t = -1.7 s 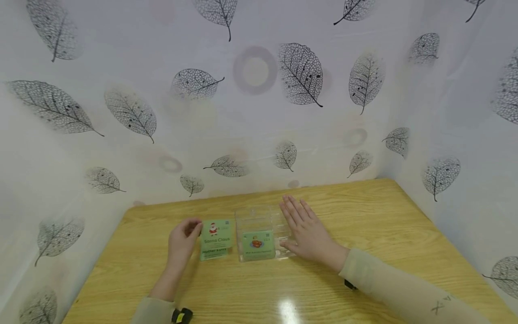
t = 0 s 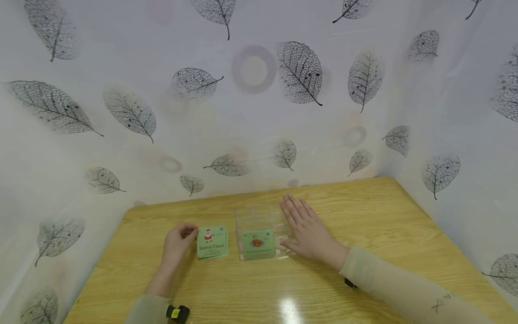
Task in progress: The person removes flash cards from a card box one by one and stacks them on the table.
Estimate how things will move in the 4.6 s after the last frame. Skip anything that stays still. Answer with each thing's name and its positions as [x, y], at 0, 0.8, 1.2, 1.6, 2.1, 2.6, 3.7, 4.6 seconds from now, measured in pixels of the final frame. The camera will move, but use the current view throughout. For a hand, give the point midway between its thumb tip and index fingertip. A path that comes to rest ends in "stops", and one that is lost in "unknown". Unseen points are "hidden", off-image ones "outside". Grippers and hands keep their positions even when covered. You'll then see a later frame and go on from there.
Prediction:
left hand: [196, 232] [196, 233] [196, 234] [196, 234] [196, 231] [195, 230] [203, 228] [214, 230]

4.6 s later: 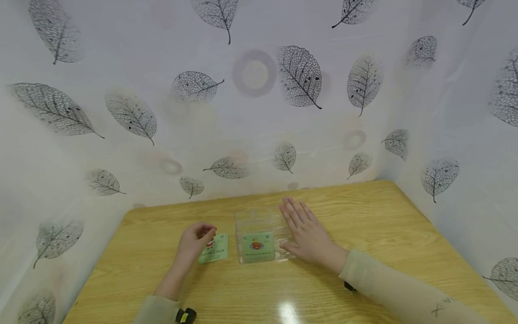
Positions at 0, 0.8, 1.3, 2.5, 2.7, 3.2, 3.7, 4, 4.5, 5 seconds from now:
left hand: [214, 232] [222, 235] [227, 237] [236, 238] [237, 237] [237, 238] [239, 238] stops

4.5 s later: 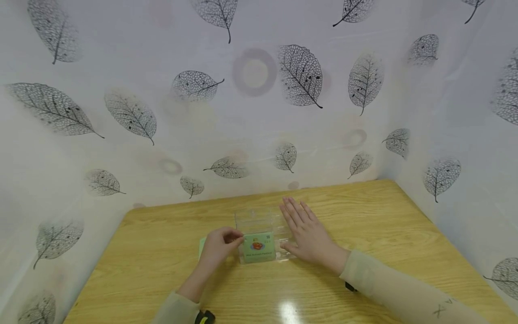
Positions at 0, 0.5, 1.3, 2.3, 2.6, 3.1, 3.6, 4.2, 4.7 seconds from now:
green Mid-Autumn Festival flash card: [259, 246] [259, 246] [256, 244] [255, 242] [254, 242] [252, 239] [250, 237] [248, 237] [244, 237]
left hand: [242, 240] [242, 240] [240, 237] [238, 234] [237, 233] [236, 230] [234, 229] [231, 228] [228, 228]

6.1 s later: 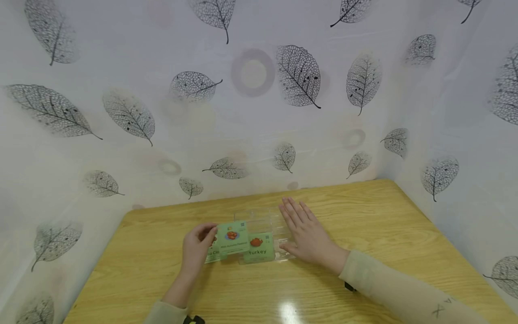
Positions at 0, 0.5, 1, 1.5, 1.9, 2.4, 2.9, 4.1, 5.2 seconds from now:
green Mid-Autumn Festival flash card: [232, 238] [230, 239] [225, 238] [219, 238] [215, 238] [213, 240] [212, 242] [212, 245] [218, 252]
left hand: [217, 228] [213, 228] [208, 228] [201, 228] [197, 228] [194, 230] [193, 233] stops

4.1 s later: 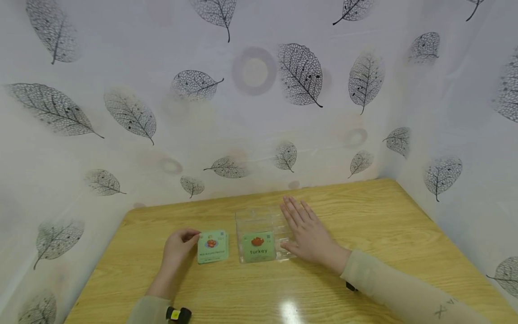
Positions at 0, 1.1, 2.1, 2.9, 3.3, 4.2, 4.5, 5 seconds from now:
left hand: [197, 237] [195, 235] [199, 233] [213, 233] [220, 234] [232, 235] [234, 236] [238, 236]

